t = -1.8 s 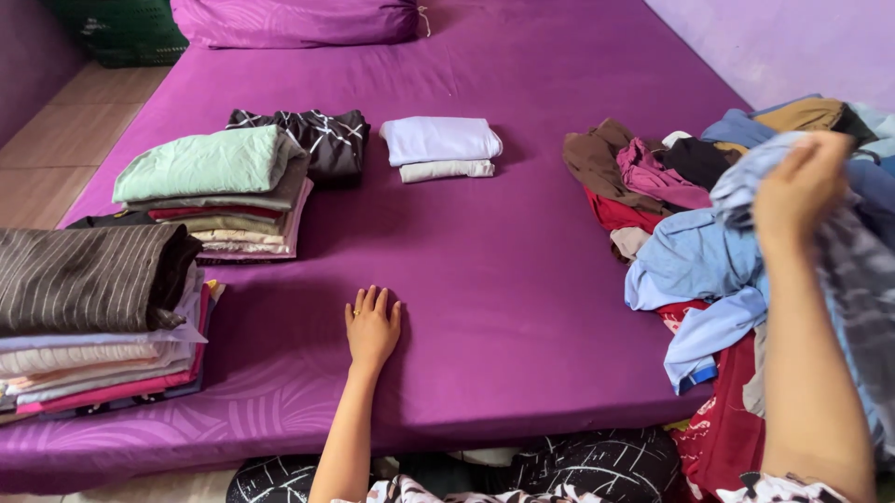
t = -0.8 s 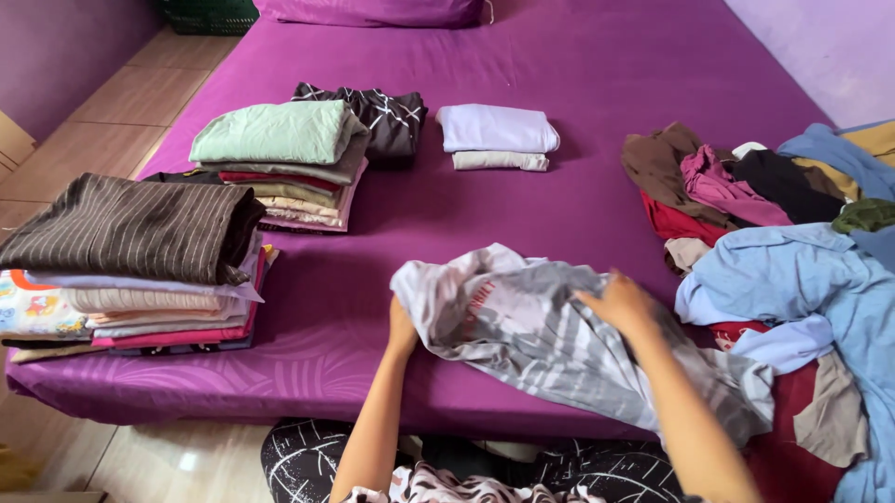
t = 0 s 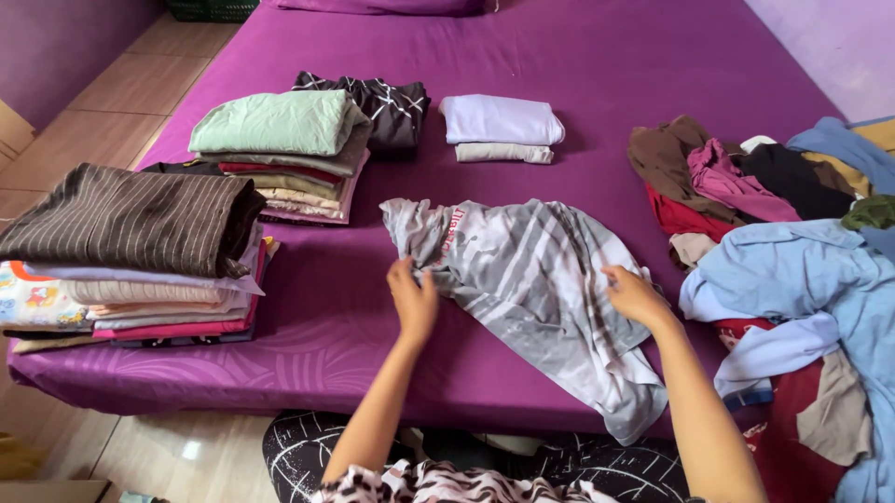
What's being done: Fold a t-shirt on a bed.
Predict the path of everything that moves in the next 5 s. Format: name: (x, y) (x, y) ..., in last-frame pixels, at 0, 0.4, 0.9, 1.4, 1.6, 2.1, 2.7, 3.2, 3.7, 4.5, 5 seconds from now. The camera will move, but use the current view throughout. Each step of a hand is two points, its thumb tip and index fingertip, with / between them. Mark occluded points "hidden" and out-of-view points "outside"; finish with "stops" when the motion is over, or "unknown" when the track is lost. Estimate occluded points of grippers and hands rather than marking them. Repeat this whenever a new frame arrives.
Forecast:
grey and white patterned t-shirt with red lettering: (538, 291) (549, 296) (518, 280) (538, 262) (550, 274) (562, 304) (559, 293) (640, 321) (539, 338) (501, 367) (553, 139)
left hand: (427, 272)/(410, 258) (500, 327)/(500, 316) (472, 304)/(478, 275) (411, 283)/(413, 269) (370, 281)/(366, 274) (407, 342)/(407, 337) (565, 355)/(557, 310) (430, 285)/(429, 269) (377, 301)/(390, 292) (352, 302)/(360, 292) (318, 187)/(318, 172)
right hand: (605, 286)/(606, 266) (622, 351)/(608, 330) (576, 298)/(580, 285) (691, 245)/(692, 230) (779, 245)/(779, 232) (815, 335)/(807, 312) (565, 345)/(559, 329) outside (636, 361)/(676, 361) (602, 393)/(615, 391) (752, 180)/(745, 170)

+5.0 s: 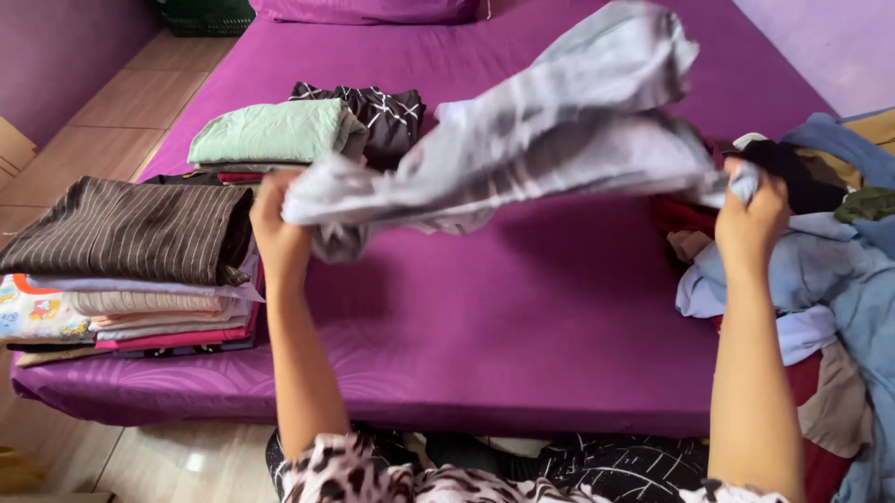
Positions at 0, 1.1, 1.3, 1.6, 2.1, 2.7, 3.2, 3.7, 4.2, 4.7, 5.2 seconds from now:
grey and white patterned t-shirt with red lettering: (538, 140) (535, 256) (536, 255) (537, 256) (534, 258) (530, 260) (531, 265) (529, 265) (515, 270) stops
left hand: (309, 193)/(309, 178) (409, 309)/(403, 313) (416, 328)/(408, 321) (407, 329)/(405, 325) (439, 366)/(432, 365) (393, 337)/(374, 323) (378, 373)/(368, 356) (379, 334)/(369, 340) (325, 280)/(321, 283) (350, 315)/(352, 319) (352, 344)/(358, 340)
right hand: (738, 175)/(732, 165) (445, 336)/(444, 324) (444, 323)/(444, 308) (461, 285)/(464, 287) (430, 343)/(447, 327) (457, 342)/(463, 337) (485, 376)/(485, 367) (483, 417)/(476, 413) (465, 439)/(453, 429) (613, 339)/(616, 329) (699, 339)/(704, 344)

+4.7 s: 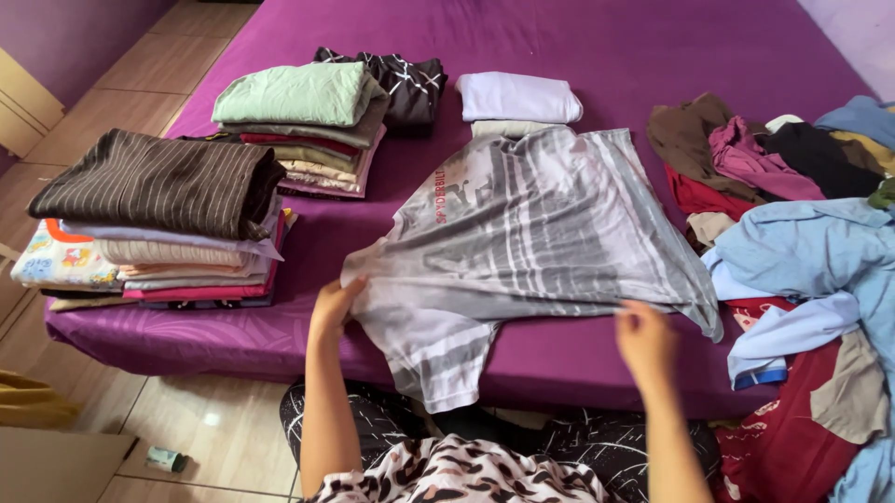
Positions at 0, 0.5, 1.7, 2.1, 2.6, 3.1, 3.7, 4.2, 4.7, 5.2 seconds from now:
grey and white patterned t-shirt with red lettering: (529, 238) (531, 242) (535, 269) (556, 290) (562, 290) (562, 288) (555, 287) (556, 290) (556, 298) (542, 338)
left hand: (364, 278)/(366, 282) (365, 305)/(371, 302) (372, 289)/(351, 291) (386, 293)/(375, 299) (406, 251)/(390, 244) (394, 203)/(391, 199) (374, 262)/(358, 278) (378, 293)/(380, 303) (362, 314)/(372, 317) (183, 304)/(211, 254)
right hand: (624, 311)/(627, 301) (712, 315)/(717, 320) (739, 334)/(757, 336) (787, 374)/(799, 372) (638, 300)/(646, 292) (630, 296)/(636, 291) (666, 297)/(676, 293) (708, 320)/(733, 328) (783, 313)/(773, 305) unknown

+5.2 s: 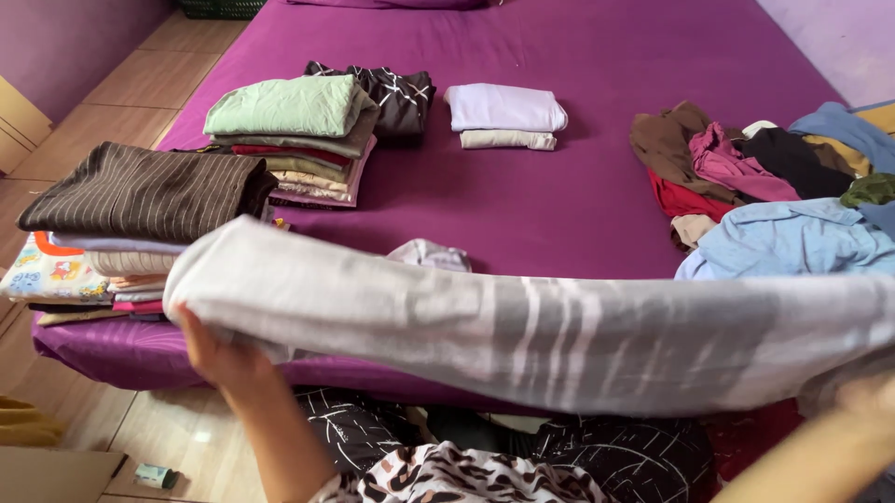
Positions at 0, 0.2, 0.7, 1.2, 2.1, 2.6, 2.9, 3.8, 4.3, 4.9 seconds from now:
grey and white patterned t-shirt with red lettering: (531, 335) (538, 276) (542, 187) (521, 315) (534, 326) (527, 326) (530, 323) (528, 317) (528, 327) (532, 326)
left hand: (183, 305)/(210, 258) (262, 191)/(285, 169) (221, 146)/(231, 147) (309, 373)/(309, 355) (348, 263)/(347, 259) (320, 270)/(324, 264) (342, 237)/(345, 229) (415, 186)/(412, 183) (425, 266)/(412, 257) (424, 278)/(413, 282)

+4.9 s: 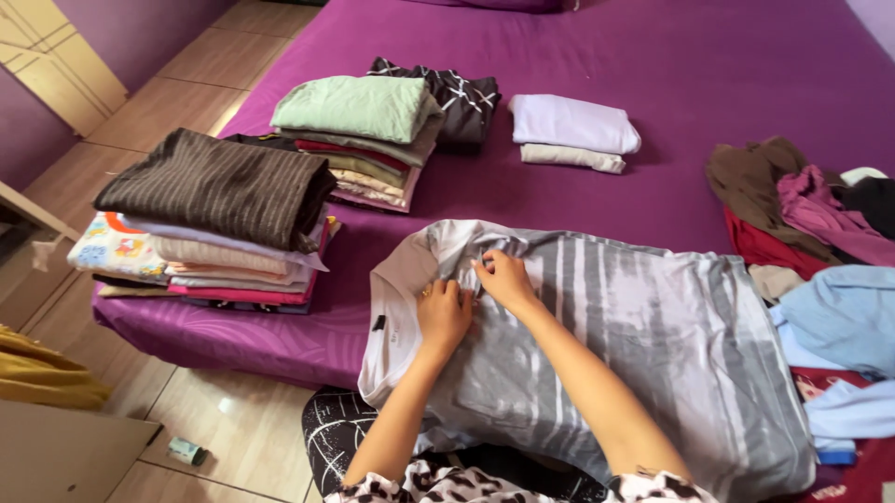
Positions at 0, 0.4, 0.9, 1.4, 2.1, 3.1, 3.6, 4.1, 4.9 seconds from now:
grey and white patterned t-shirt with red lettering: (576, 356) (577, 350) (581, 355) (579, 355) (575, 355) (557, 327) (562, 321) (567, 320) (556, 315)
left hand: (468, 291)/(457, 293) (456, 295)/(446, 290) (449, 302)/(439, 299) (423, 291)/(427, 286) (423, 222)/(420, 218) (422, 168)/(414, 163) (456, 213)/(443, 196) (402, 224)/(393, 225) (403, 197)/(397, 203)
right hand: (476, 263)/(484, 257) (497, 270)/(506, 270) (509, 270)/(512, 261) (513, 293)/(512, 281) (586, 259)/(589, 251) (717, 240)/(725, 236) (694, 254)/(710, 233) (690, 266)/(697, 252) (722, 251)/(739, 248)

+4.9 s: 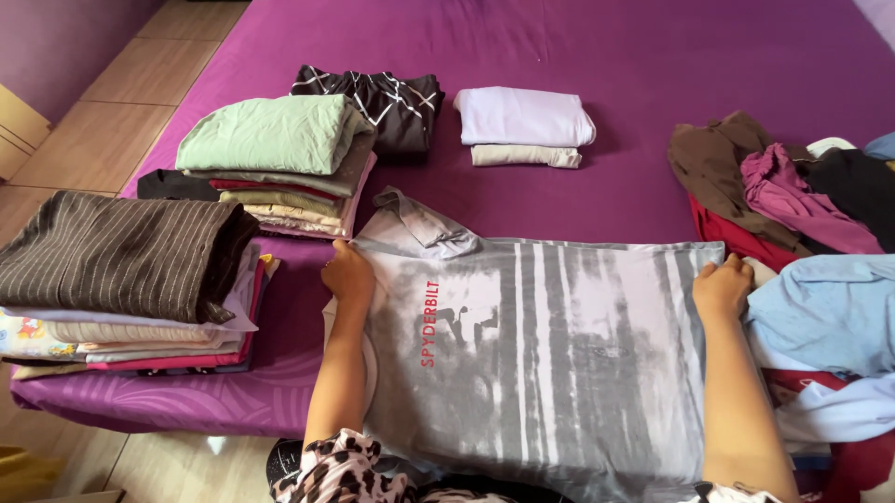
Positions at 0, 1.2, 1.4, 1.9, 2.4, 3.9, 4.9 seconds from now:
grey and white patterned t-shirt with red lettering: (534, 356) (535, 361) (535, 364) (540, 365) (535, 379) stops
left hand: (351, 243)/(346, 250) (446, 236)/(450, 228) (446, 240)/(449, 231) (430, 288)/(422, 269) (331, 289)/(320, 291) (333, 302)/(326, 305) (331, 298)/(331, 305)
right hand: (710, 262)/(728, 257) (720, 253)/(725, 256) (715, 257)/(724, 254) (624, 301)/(641, 279) (659, 315)/(674, 292) (716, 319)/(733, 318) (721, 309)/(739, 317)

